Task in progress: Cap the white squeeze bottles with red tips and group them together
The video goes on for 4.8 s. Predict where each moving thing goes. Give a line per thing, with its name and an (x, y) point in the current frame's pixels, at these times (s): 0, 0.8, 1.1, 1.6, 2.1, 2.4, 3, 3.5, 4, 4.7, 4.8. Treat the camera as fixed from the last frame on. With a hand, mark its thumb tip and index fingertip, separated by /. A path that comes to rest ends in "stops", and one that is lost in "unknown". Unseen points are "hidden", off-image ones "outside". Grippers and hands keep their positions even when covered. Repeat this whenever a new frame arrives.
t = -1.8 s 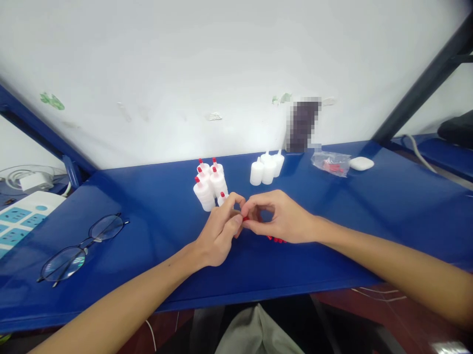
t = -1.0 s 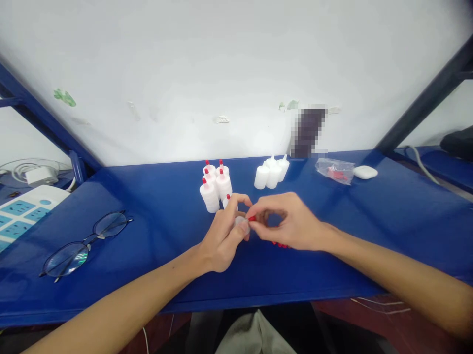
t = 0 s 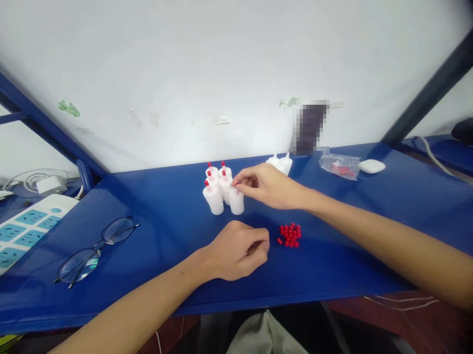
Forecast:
white squeeze bottle: hidden (243, 216) (245, 214) hidden hidden hidden (237, 180) hidden hidden hidden hidden
white squeeze bottle: (265, 176) (265, 176) (265, 176) (265, 176) (265, 176) (265, 176) (265, 176) (265, 176) (265, 176) (261, 182) (259, 196)
left hand: (263, 249)/(256, 257) (253, 226)/(250, 223) (254, 228)/(254, 223) (253, 225)/(254, 229) (250, 233)/(253, 230) (255, 229)/(256, 224) (266, 236)/(269, 237) (264, 240)/(266, 245) (260, 224)/(264, 230) (260, 219)/(262, 202) (259, 217)/(256, 193)
right hand: (239, 190)/(232, 192) (252, 239)/(247, 237) (253, 234)/(244, 235) (249, 234)/(241, 232) (245, 237)/(240, 237) (251, 234)/(241, 236) (247, 176)/(242, 162) (238, 194)/(240, 188) (261, 202)/(276, 211) (271, 187)/(262, 175) (267, 194)/(258, 187)

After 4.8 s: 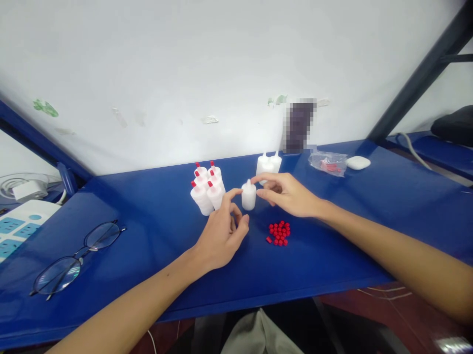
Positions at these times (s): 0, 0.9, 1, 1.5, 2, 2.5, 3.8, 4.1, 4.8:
white squeeze bottle: (248, 196) (244, 227) (244, 228) (237, 232) (237, 229) (236, 230) (256, 204) (244, 216) (244, 216)
small red tip: hidden hidden hidden hidden (260, 208) (254, 201) (268, 197) (247, 209) (245, 211)
left hand: (248, 217)/(245, 193) (244, 240)/(256, 227) (242, 241)/(255, 230) (251, 228)/(245, 238) (244, 227)/(244, 233) (244, 229)/(245, 236) (245, 219)/(246, 242) (248, 222)/(247, 245) unknown
right hand: (255, 193)/(247, 186) (273, 230)/(272, 226) (273, 233)/(273, 228) (274, 233)/(275, 230) (265, 210)/(261, 211) (256, 206)/(257, 207) (260, 205)/(263, 201) (249, 217)/(248, 214) (249, 242)/(246, 239)

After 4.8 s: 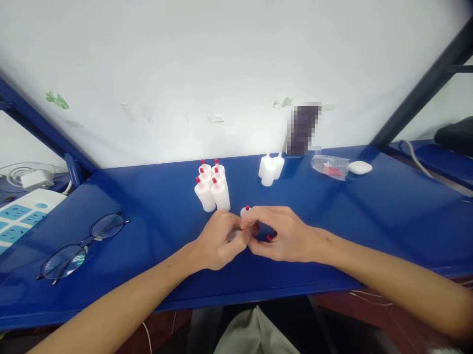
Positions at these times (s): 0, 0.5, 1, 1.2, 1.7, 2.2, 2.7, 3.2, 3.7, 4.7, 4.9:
white squeeze bottle: (245, 211) (245, 211) (245, 209) (246, 209) (245, 211) (227, 208) (210, 205) (205, 203) (209, 208) stops
small red tip: (248, 207) (248, 207) (246, 202) (246, 203) (247, 203) (226, 201) (206, 199) stops
right hand: (250, 238)/(248, 234) (257, 217)/(263, 219) (251, 206)/(255, 208) (261, 203)/(260, 201) (272, 209)/(286, 215) (261, 211)/(267, 217) (257, 219)/(261, 223) (256, 221)/(261, 225) (256, 218)/(261, 223) (248, 227)/(247, 228) (248, 229)/(248, 229)

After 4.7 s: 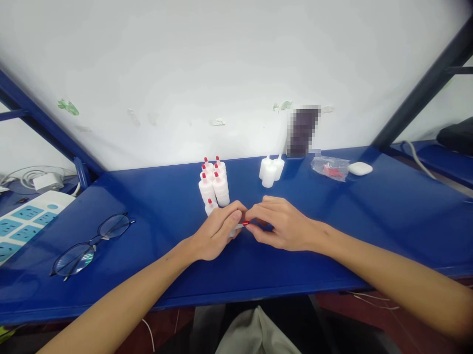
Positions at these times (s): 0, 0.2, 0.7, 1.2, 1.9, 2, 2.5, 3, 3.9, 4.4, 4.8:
white squeeze bottle: (236, 229) (236, 230) (233, 230) (230, 229) (216, 216) (214, 214) (204, 205) (176, 218) (185, 206) (187, 211) (211, 216)
left hand: (242, 213)/(245, 227) (243, 215)/(247, 223) (250, 231)/(253, 229) (249, 232)/(250, 232) (242, 245)/(241, 254) (244, 248)/(245, 257) (252, 239)/(240, 253) (189, 199)/(189, 199) (211, 202)/(205, 195) (209, 207)/(203, 200) (238, 231)/(239, 241)
right hand: (248, 227)/(248, 227) (249, 228)/(249, 229) (247, 232)/(245, 231) (242, 233)/(242, 232) (228, 191)/(227, 191) (216, 193)/(215, 193) (230, 204)/(230, 207) (266, 230)/(263, 225) (260, 223)/(265, 226) (262, 207)/(263, 210) (263, 210)/(259, 215)

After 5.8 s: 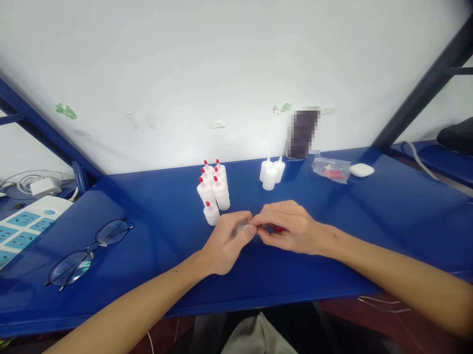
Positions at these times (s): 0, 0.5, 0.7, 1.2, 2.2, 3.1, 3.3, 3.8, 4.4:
white squeeze bottle: (240, 229) (239, 235) (239, 235) (210, 196) hidden hidden (241, 189) hidden hidden
left hand: (259, 225)/(248, 240) (260, 234)/(247, 246) (260, 235)/(250, 243) (261, 259)/(254, 267) (249, 210)/(250, 229) (249, 222)/(248, 231) (239, 212)/(257, 208) (258, 235)/(248, 253) (248, 230)/(232, 242)
right hand: (257, 229)/(253, 231) (254, 237)/(251, 239) (253, 239)/(249, 241) (216, 196)/(216, 194) (263, 227)/(272, 226) (246, 228)/(246, 230) (246, 190)/(244, 190) (217, 190)/(220, 188) (269, 174)/(268, 173)

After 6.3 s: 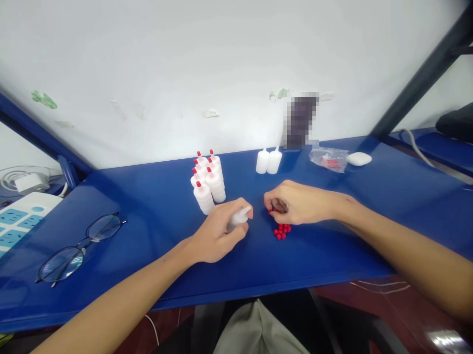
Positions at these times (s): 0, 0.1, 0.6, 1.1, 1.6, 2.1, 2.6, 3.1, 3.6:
small red tip: (271, 211) (271, 208) (268, 205) (266, 200) (265, 192) (253, 216) (250, 213) (248, 211) (246, 209)
left hand: (248, 225)/(250, 223) (248, 226)/(250, 223) (245, 225)/(250, 223) (246, 224)/(249, 223) (250, 222)/(248, 225) (255, 220)/(251, 226) (255, 216)/(245, 232) (253, 217)/(253, 215) (272, 262)/(268, 258)
right hand: (277, 218)/(278, 216) (278, 215)/(278, 214) (274, 209)/(276, 209) (272, 205)/(270, 206) (268, 199)/(265, 198) (258, 221)/(258, 220) (255, 222)/(253, 224) (256, 222)/(257, 222) (249, 214)/(247, 212)

